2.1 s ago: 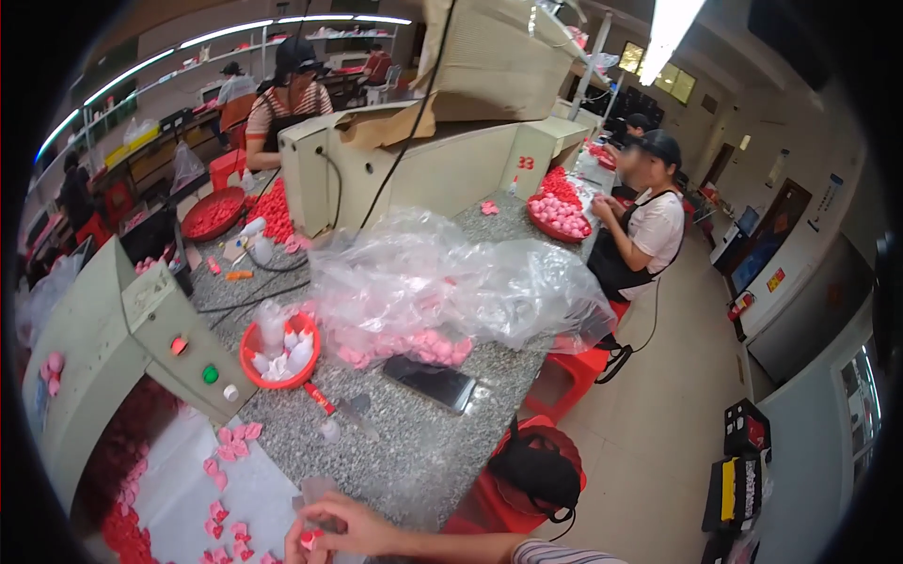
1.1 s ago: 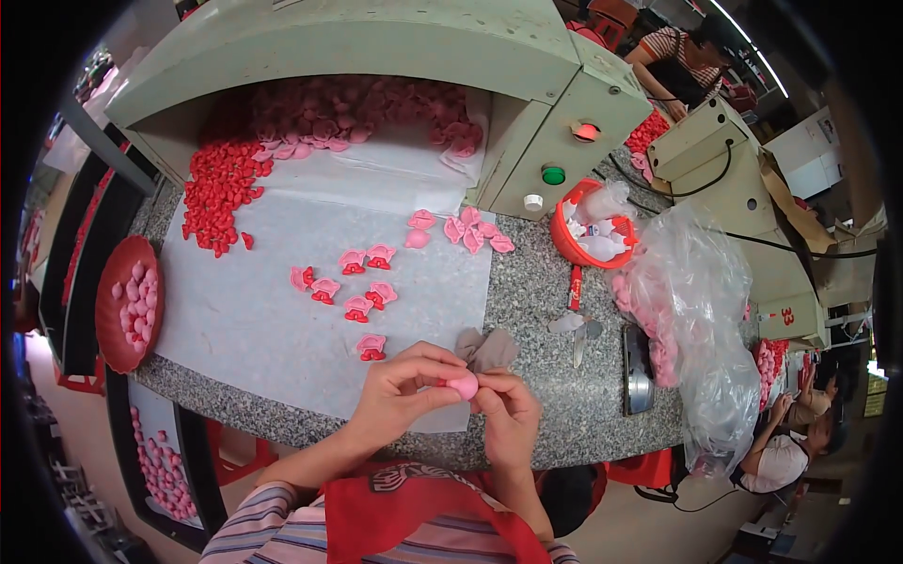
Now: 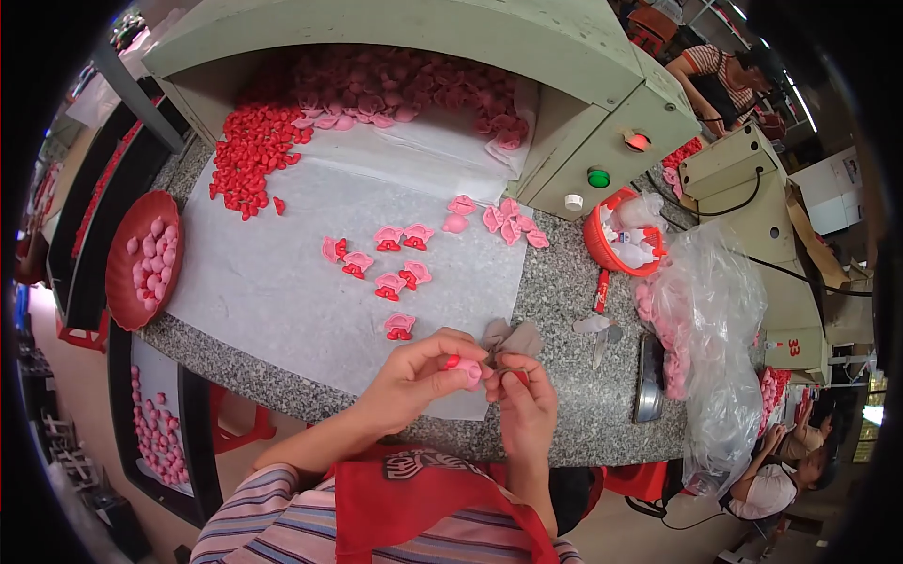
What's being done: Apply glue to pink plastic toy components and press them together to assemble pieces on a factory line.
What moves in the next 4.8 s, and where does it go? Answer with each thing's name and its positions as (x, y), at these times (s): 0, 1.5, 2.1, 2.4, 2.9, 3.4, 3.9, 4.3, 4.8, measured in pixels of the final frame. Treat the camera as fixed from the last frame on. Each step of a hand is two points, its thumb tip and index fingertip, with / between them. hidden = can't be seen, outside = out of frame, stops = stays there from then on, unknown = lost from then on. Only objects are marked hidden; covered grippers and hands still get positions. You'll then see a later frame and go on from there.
round pink toy with red feet: (464, 371) (473, 376) (476, 378) (476, 373) (492, 380) (484, 379) (453, 365) (486, 395) (145, 258)
small red square pad: (521, 376) hidden hidden (515, 395) hidden hidden hidden hidden hidden
left hand: (468, 381)/(480, 353) (461, 374)/(485, 346) (465, 365)/(491, 351) (459, 353)/(488, 354) (478, 378)/(497, 374) (473, 379)/(489, 375) (451, 395)/(464, 381) (482, 387)/(493, 366) (148, 255)/(154, 241)
right hand: (509, 373)/(503, 353) (493, 403)/(505, 389) (489, 398)/(502, 389) (512, 394)/(525, 385) (489, 400)/(498, 392) (483, 396)/(492, 389) (486, 400)/(490, 391) (542, 375)/(547, 372) (540, 384)/(545, 373)

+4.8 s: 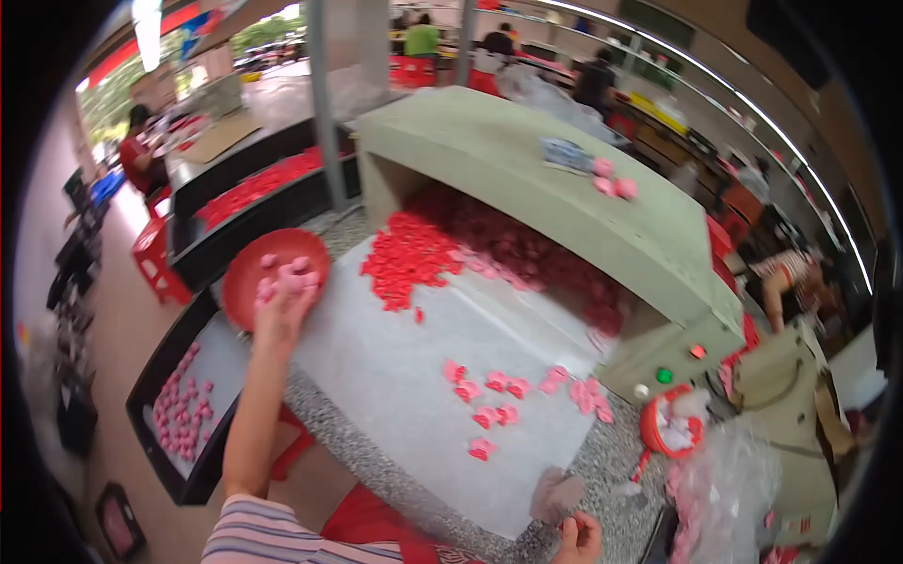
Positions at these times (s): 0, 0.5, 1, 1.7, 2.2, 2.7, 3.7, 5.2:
pink toy half with red feet: (518, 386) (518, 386) (518, 386) (523, 379) (559, 472) (569, 480) (576, 477) (577, 482)
small white glue bottle: (628, 488) (628, 488) (628, 488) (628, 488) (624, 480) (611, 508) (585, 539) (585, 537)
left hand: (295, 280)/(302, 273) (496, 383)/(504, 369) (506, 347)/(510, 338) (516, 373)/(513, 367) (540, 454)/(548, 459) (544, 473)/(562, 467) stops
right hand: (571, 519)/(577, 512) (647, 534)/(656, 527) (627, 528)/(637, 524) (559, 503)/(564, 493) (609, 486)/(637, 484) (598, 513)/(617, 496) (549, 542)/(579, 529) (552, 540)/(573, 529)

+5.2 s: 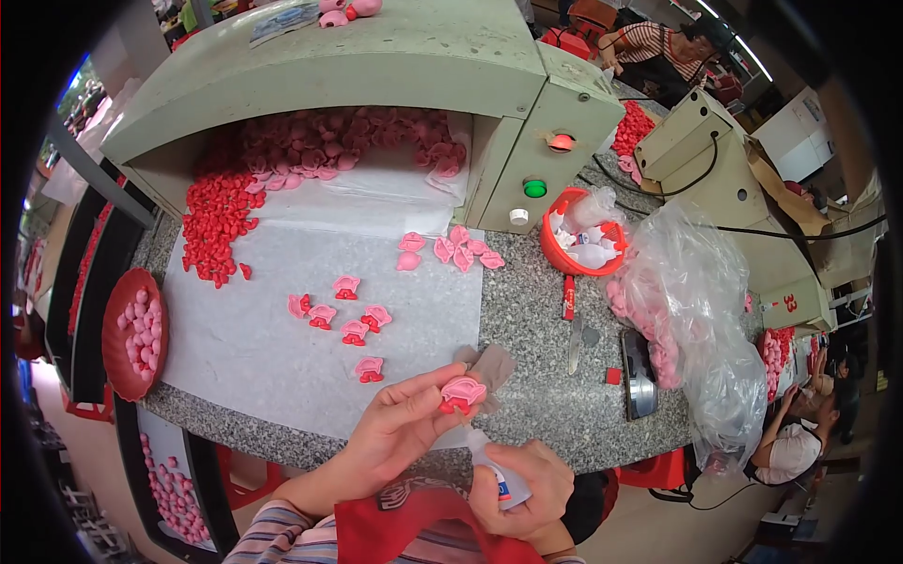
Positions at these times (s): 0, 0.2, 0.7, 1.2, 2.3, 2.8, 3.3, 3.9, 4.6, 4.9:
pink toy half with red feet: (461, 395) (460, 396) (462, 395) (451, 393) (430, 370) (429, 368) (435, 367) (453, 384) (473, 402) (473, 404)
small white glue bottle: (498, 474) (496, 476) (501, 476) (484, 471) (517, 438) (515, 439) (526, 440) (557, 472) (512, 483) (513, 482)
left hand: (432, 388)/(461, 367) (431, 389)/(462, 368) (434, 388)/(462, 367) (427, 382)/(458, 365) (428, 387)/(433, 370) (429, 386)/(433, 369) (431, 382)/(440, 366) (428, 368)/(458, 359) (445, 389)/(477, 375) (446, 391)/(476, 378)
right hand: (483, 465)/(496, 448) (483, 464)/(494, 449) (484, 468)/(497, 451) (473, 460)/(490, 443) (487, 429)/(489, 403) (484, 431)/(488, 403) (493, 430)/(497, 402) (513, 463)/(535, 442) (492, 474)/(509, 453) (490, 472)/(505, 451)

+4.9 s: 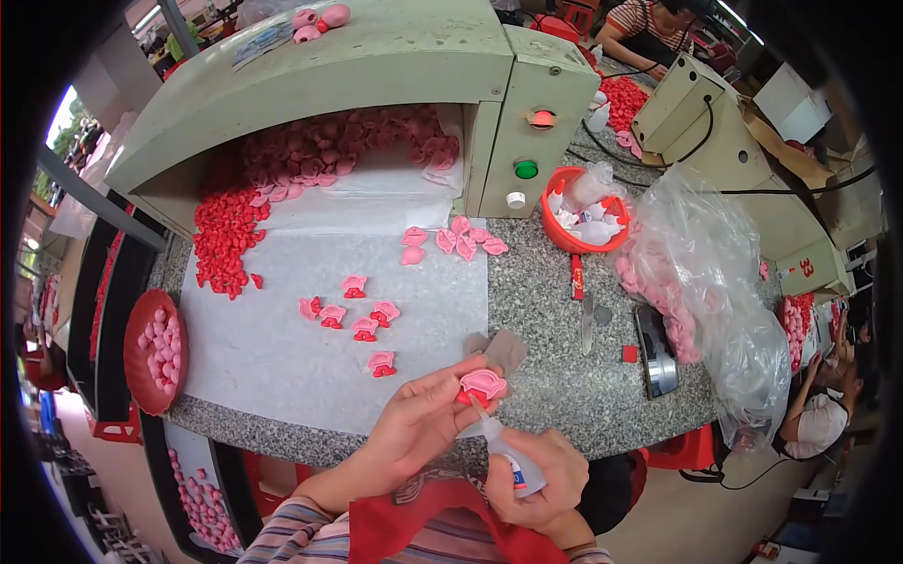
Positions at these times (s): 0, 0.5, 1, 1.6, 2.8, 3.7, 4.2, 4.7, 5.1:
pink toy half with red feet: (480, 386) (475, 374) (436, 340) (484, 367) (469, 377) (465, 377) (461, 378) (452, 377) (451, 374)
small white glue bottle: (515, 461) (522, 449) (521, 412) (537, 445) (511, 450) (514, 446) (516, 445) (517, 443) (525, 444)
left hand: (450, 375)/(482, 360) (439, 363)/(468, 347) (433, 356)/(448, 336) (451, 356)/(475, 337) (441, 373)/(469, 349) (437, 374)/(459, 346) (432, 374)/(456, 347) (424, 371)/(446, 344) unknown
right hand: (499, 455)/(511, 432) (499, 440)/(517, 416) (494, 436)/(512, 392) (517, 443)/(535, 416) (490, 440)/(509, 418) (495, 436)/(514, 413) (495, 433)/(515, 412) (501, 434)/(517, 415) (504, 434)/(525, 412)

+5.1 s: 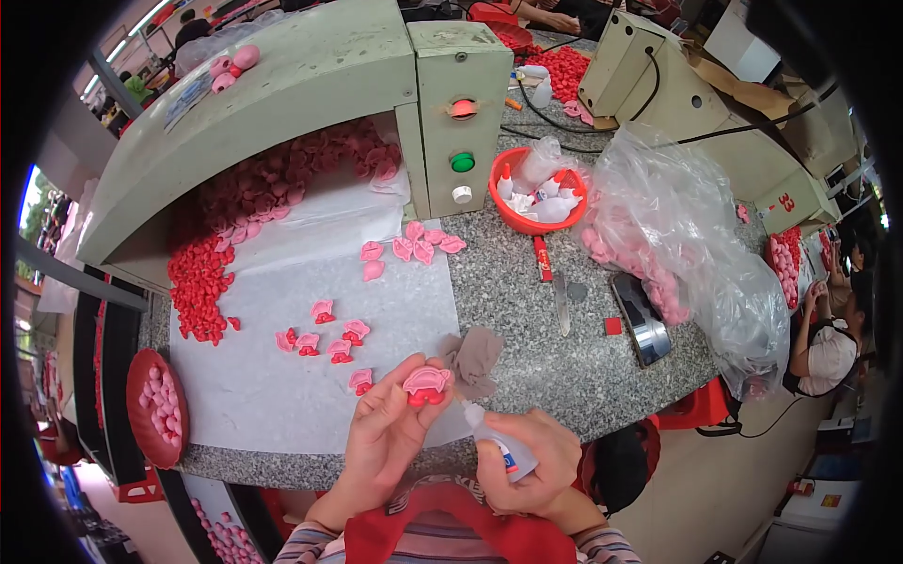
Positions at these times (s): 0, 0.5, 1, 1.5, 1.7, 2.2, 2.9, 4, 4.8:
small white glue bottle: (504, 446) (502, 441) (501, 440) (500, 440) (495, 440) (485, 443) (486, 452) (474, 461) (469, 459)

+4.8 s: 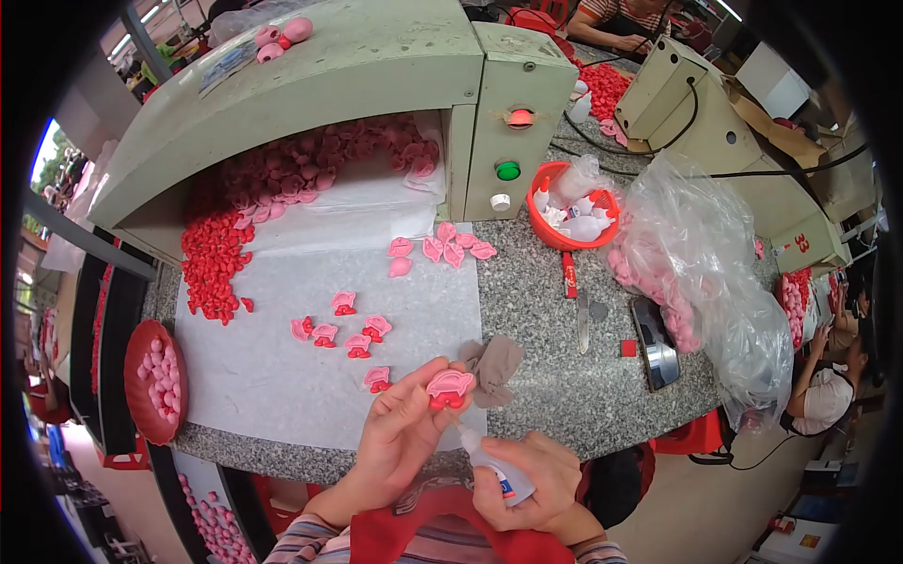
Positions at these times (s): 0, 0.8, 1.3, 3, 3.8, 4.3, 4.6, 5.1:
pink toy half with red feet: (449, 389) hidden hidden (396, 360) (411, 360) (416, 376) (435, 381) (446, 384)
small white glue bottle: (499, 471) (499, 469) (505, 471) (565, 293) stops
pink plastic shell piece: (483, 250) (483, 250) (483, 250) hidden (472, 377) (487, 367) (495, 361) (527, 368)
right hand: (478, 463)/(491, 437) (478, 461)/(491, 435) (481, 462)/(499, 437) (478, 291)/(479, 272) (478, 376)/(471, 361) (495, 377)/(503, 356) (504, 373)/(511, 349) (523, 384)/(530, 354)

